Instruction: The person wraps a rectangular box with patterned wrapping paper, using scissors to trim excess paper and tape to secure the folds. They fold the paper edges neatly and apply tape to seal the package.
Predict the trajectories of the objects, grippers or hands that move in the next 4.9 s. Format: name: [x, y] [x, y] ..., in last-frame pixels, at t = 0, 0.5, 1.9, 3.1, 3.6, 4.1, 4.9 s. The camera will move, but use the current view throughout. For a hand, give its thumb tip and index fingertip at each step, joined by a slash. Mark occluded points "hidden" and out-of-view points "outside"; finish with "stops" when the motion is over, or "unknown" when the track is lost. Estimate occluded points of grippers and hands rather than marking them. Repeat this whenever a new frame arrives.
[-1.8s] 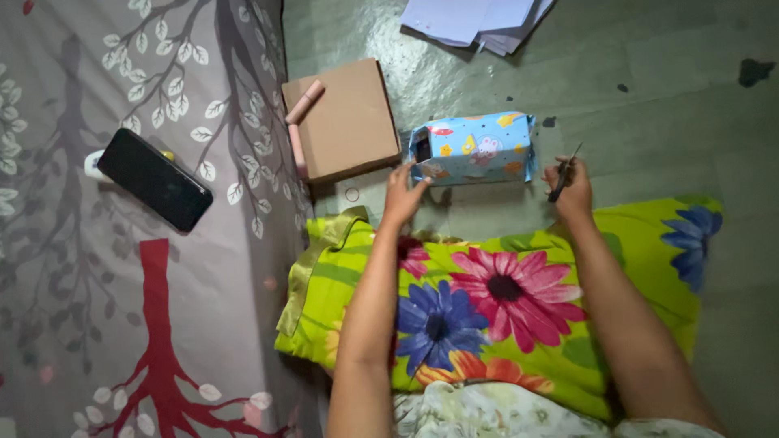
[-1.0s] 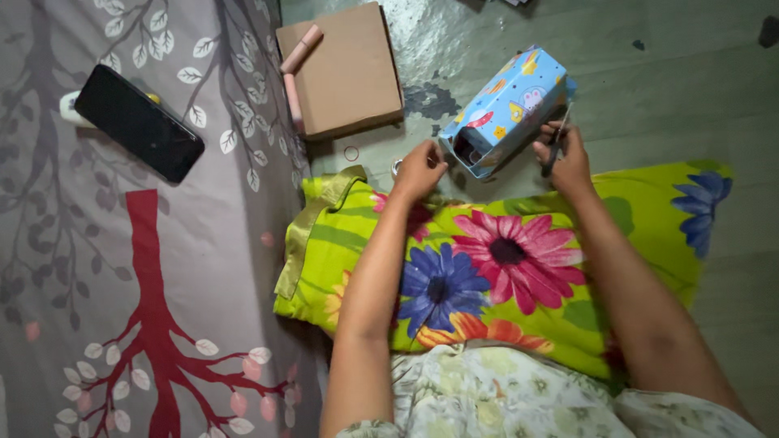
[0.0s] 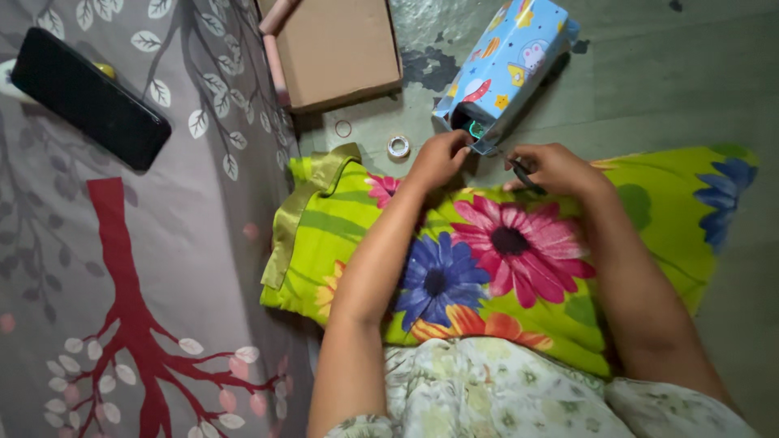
black-handled scissors: [519, 172] [514, 171] [509, 170] [480, 154] [481, 154] stops
right hand: [506, 190]/[512, 167] [502, 190]/[510, 172] [497, 187]/[502, 166] [482, 164]/[479, 140] [485, 159]/[483, 139] [487, 159]/[483, 141] [484, 152]/[489, 136]

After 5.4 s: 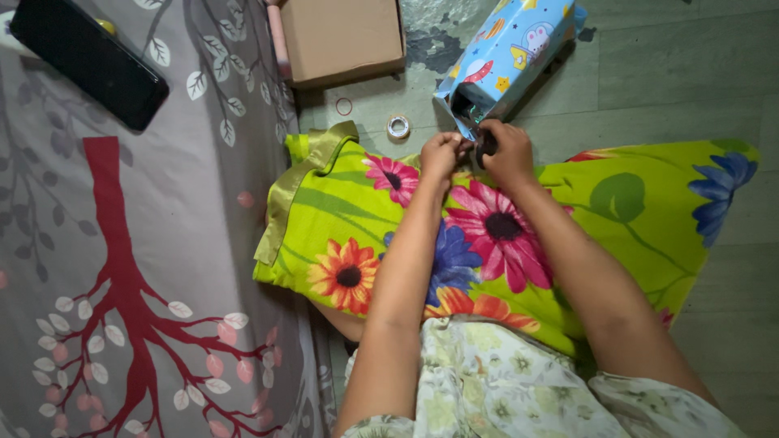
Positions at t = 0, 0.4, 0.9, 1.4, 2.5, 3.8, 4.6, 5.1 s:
black-handled scissors: [482, 139] [556, 109] [541, 116] [544, 110] stops
left hand: [458, 136]/[463, 136] [455, 136]/[460, 136] [456, 130]/[457, 111] [477, 133]/[477, 124] [481, 129]/[479, 125] [481, 130]/[477, 126] [477, 125]/[474, 123] [481, 117]/[479, 104]
right hand: [480, 144]/[483, 126] [529, 113]/[563, 91] [539, 131]/[554, 113] [490, 146]/[494, 129] [490, 139]/[489, 134] [500, 147]/[496, 141] [506, 157]/[504, 150] [529, 131]/[531, 126]

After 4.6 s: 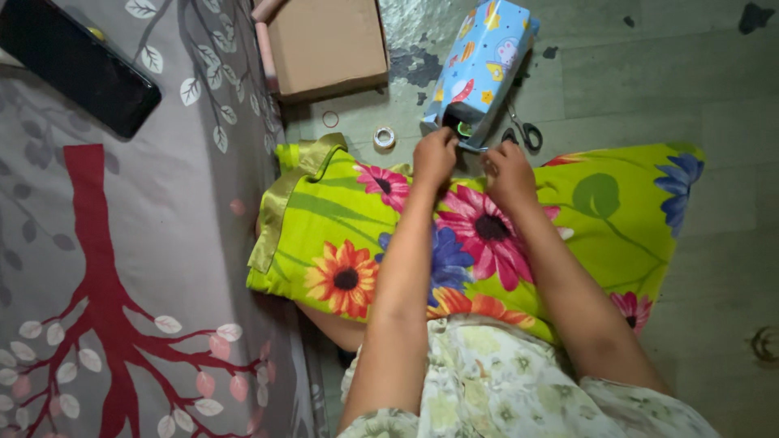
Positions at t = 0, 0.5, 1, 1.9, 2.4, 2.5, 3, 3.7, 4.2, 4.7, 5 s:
left hand: [457, 139]/[454, 137] [461, 130]/[459, 118] [456, 55]/[450, 40] [464, 6]/[453, 11] outside/[453, 7] outside/[454, 7] outside/[448, 9] [420, 89]/[415, 77] [435, 142]/[439, 108] [444, 138]/[453, 120] [444, 134]/[448, 123]
right hand: [486, 168]/[484, 161] [506, 143]/[507, 138] [550, 44]/[559, 30] outside outside outside outside [551, 74]/[563, 60] [466, 144]/[469, 124] [468, 153]/[464, 134] [471, 147]/[468, 130]

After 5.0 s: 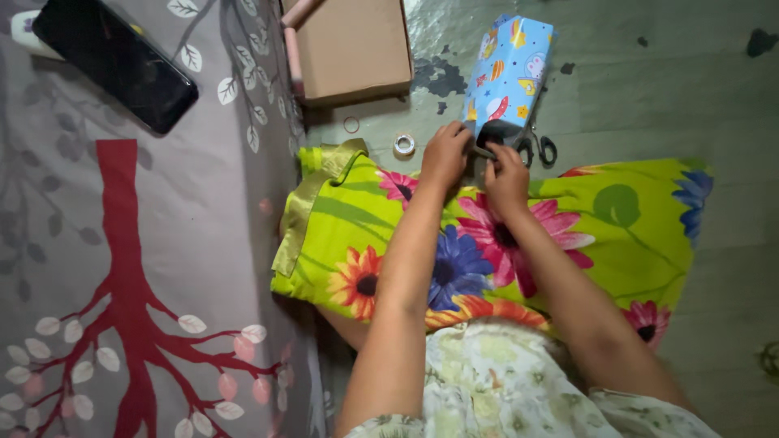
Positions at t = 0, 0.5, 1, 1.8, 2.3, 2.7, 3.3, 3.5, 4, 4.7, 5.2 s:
right hand: [490, 162]/[488, 145] [472, 152]/[473, 146] [466, 152]/[471, 150] [479, 153]/[472, 143] [475, 151]/[475, 150] [472, 154]/[468, 149] [476, 154]/[474, 150] [480, 153]/[475, 147] [479, 153]/[474, 146] [483, 164]/[475, 151] [465, 153]/[472, 163]

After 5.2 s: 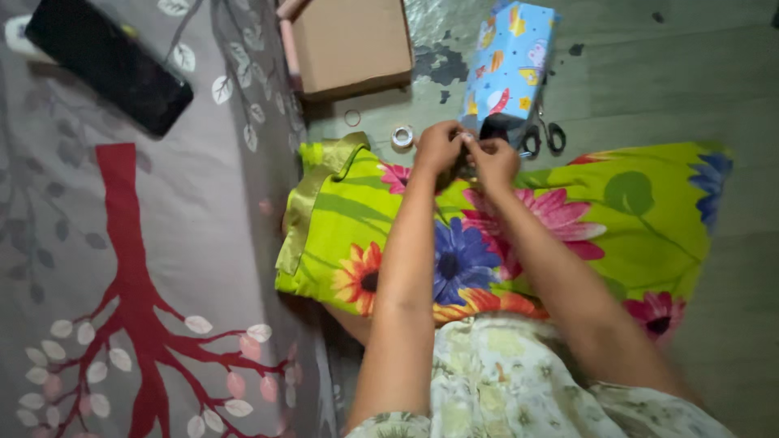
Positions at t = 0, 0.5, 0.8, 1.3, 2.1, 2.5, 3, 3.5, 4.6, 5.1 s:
left hand: [466, 134]/[465, 131] [465, 139]/[463, 138] [465, 138]/[464, 135] [460, 136]/[460, 133] [471, 141]/[469, 135] [469, 144]/[466, 139] [474, 157]/[464, 140] [464, 148]/[460, 144] [475, 132]/[477, 132] [489, 138]/[490, 136]
right hand: [467, 140]/[475, 150] [476, 146]/[480, 148] [476, 151]/[482, 153] [487, 148]/[492, 147] [479, 150]/[481, 149] [479, 157]/[481, 156] [480, 156]/[481, 153] [473, 153]/[479, 152] [492, 144]/[493, 139] [506, 131]/[500, 130]

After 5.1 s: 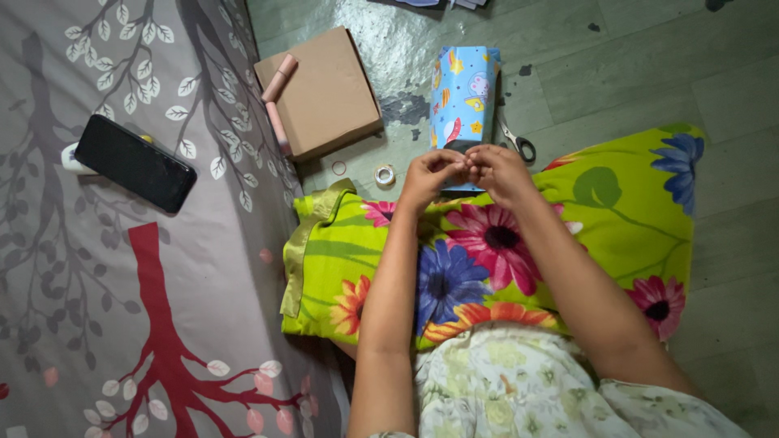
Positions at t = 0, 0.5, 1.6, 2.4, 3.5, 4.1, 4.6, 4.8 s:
left hand: [459, 165]/[460, 162] [459, 162]/[459, 159] [458, 156]/[457, 156] [459, 153]/[456, 153] [420, 146]/[432, 148] [415, 145]/[425, 146] [427, 148]/[425, 145] [437, 146]/[423, 138]
right hand: [476, 154]/[471, 155] [470, 156]/[467, 153] [469, 155]/[464, 157] [467, 150]/[464, 150] [484, 11]/[491, 7] [488, 8]/outside [494, 75]/[506, 62] [503, 139]/[519, 113]

